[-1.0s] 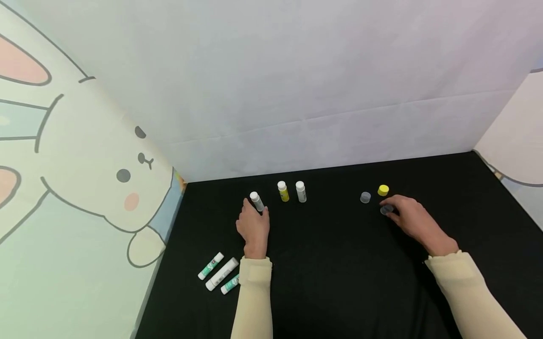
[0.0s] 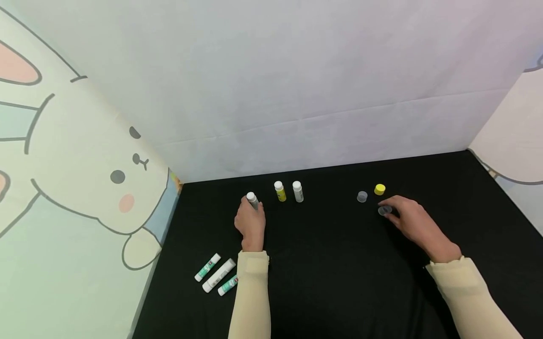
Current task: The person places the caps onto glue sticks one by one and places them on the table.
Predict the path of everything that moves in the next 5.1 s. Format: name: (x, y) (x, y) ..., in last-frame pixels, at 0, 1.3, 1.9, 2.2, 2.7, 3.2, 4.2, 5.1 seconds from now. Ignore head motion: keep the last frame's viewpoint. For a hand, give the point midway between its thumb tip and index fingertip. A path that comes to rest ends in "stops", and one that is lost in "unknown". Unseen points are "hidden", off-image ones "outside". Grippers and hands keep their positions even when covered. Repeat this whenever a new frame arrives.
white glue stick: (253, 201) (258, 204) (268, 212) (271, 216) (277, 221) (285, 228) (293, 236) (299, 237)
clear plastic cap: (384, 210) (379, 213) (368, 217) (363, 220) (355, 225) (345, 233) (333, 238) (323, 241)
left hand: (253, 201) (259, 204) (270, 213) (274, 217) (279, 223) (287, 228) (294, 236) (300, 238)
right hand: (387, 213) (382, 218) (372, 222) (366, 226) (359, 231) (350, 240) (337, 245) (328, 251)

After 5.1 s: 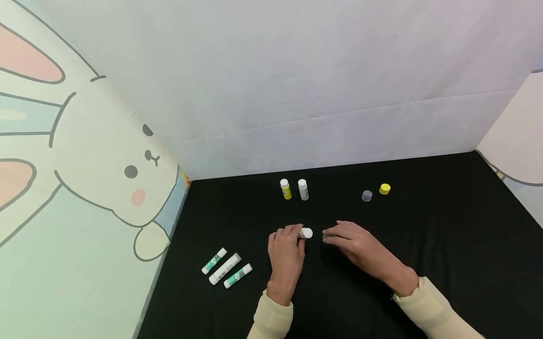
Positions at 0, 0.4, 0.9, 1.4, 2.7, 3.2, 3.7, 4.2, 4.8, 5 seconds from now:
white glue stick: (304, 234) (308, 234) (310, 236) (314, 237) (318, 240) (318, 243) (315, 244) (315, 247) (313, 248) (310, 248)
clear plastic cap: (327, 236) (321, 237) (318, 237) (320, 237) (323, 240) (322, 243) stops
left hand: (305, 235) (308, 235) (312, 236) (317, 236) (322, 239) (320, 242) (319, 245) (321, 246) (317, 249) (313, 250)

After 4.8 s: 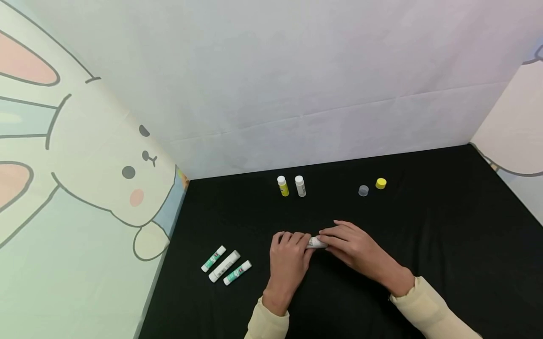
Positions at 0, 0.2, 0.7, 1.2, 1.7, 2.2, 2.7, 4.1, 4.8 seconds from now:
white glue stick: (311, 243) (308, 243) (297, 244) (279, 241) (268, 238) (258, 235) (252, 231) (245, 226) (247, 227)
clear plastic cap: (321, 242) (319, 242) (306, 241) (289, 236) (276, 233) (267, 229) (259, 224) (252, 220) (255, 221)
left hand: (314, 244) (310, 245) (299, 247) (282, 242) (269, 241) (259, 236) (252, 233) (244, 232) (246, 232)
right hand: (325, 248) (327, 246) (335, 241) (343, 236) (350, 231) (358, 227) (365, 224) (386, 208) (385, 203)

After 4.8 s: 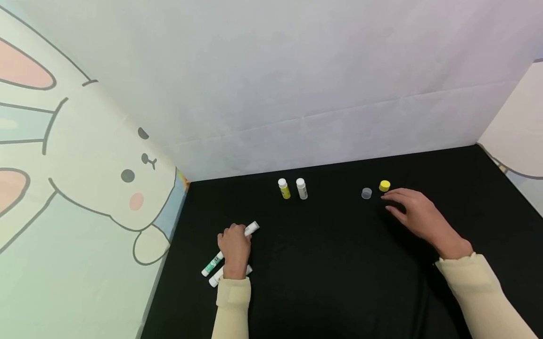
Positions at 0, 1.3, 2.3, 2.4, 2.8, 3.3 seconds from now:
left hand: (247, 236) (271, 209) (281, 195) (281, 194) (284, 192) (286, 190)
right hand: (389, 207) (389, 194) (388, 189) stops

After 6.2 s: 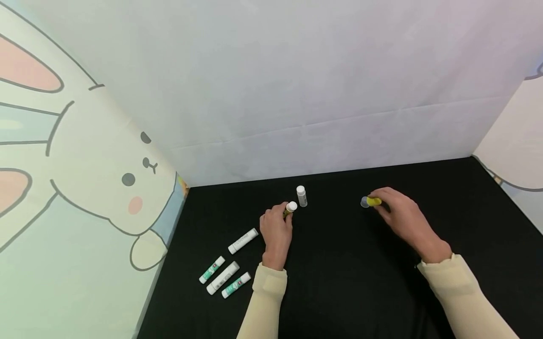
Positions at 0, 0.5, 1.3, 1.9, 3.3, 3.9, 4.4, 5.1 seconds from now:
yellow glue stick: (289, 210) (296, 213) (304, 219) (310, 224) (316, 231) (315, 235) (317, 238) (316, 246)
yellow cap: (373, 201) (363, 205) (343, 216) (331, 222) (324, 231) (324, 235) (324, 238) (322, 246)
left hand: (291, 210) (296, 213) (306, 220) (312, 225) (320, 232) (321, 235) (321, 240) (318, 248)
right hand: (376, 205) (367, 211) (345, 221) (333, 227) (327, 236) (327, 241) (327, 244) (323, 252)

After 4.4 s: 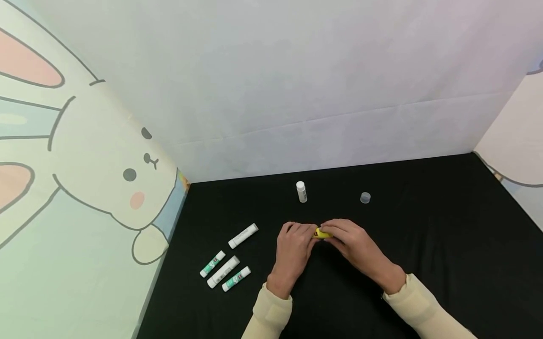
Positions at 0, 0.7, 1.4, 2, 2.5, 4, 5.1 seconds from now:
yellow glue stick: (316, 233) (315, 241) (314, 242) (307, 241) (300, 240) (263, 241) (255, 241)
yellow cap: (323, 233) (320, 241) (322, 242) (317, 239) (310, 238) (271, 236) (263, 236)
left hand: (320, 234) (317, 242) (316, 245) (310, 242) (303, 243) (264, 244) (255, 247)
right hand: (326, 238) (321, 246) (320, 248) (314, 245) (323, 244) (347, 236) (361, 225)

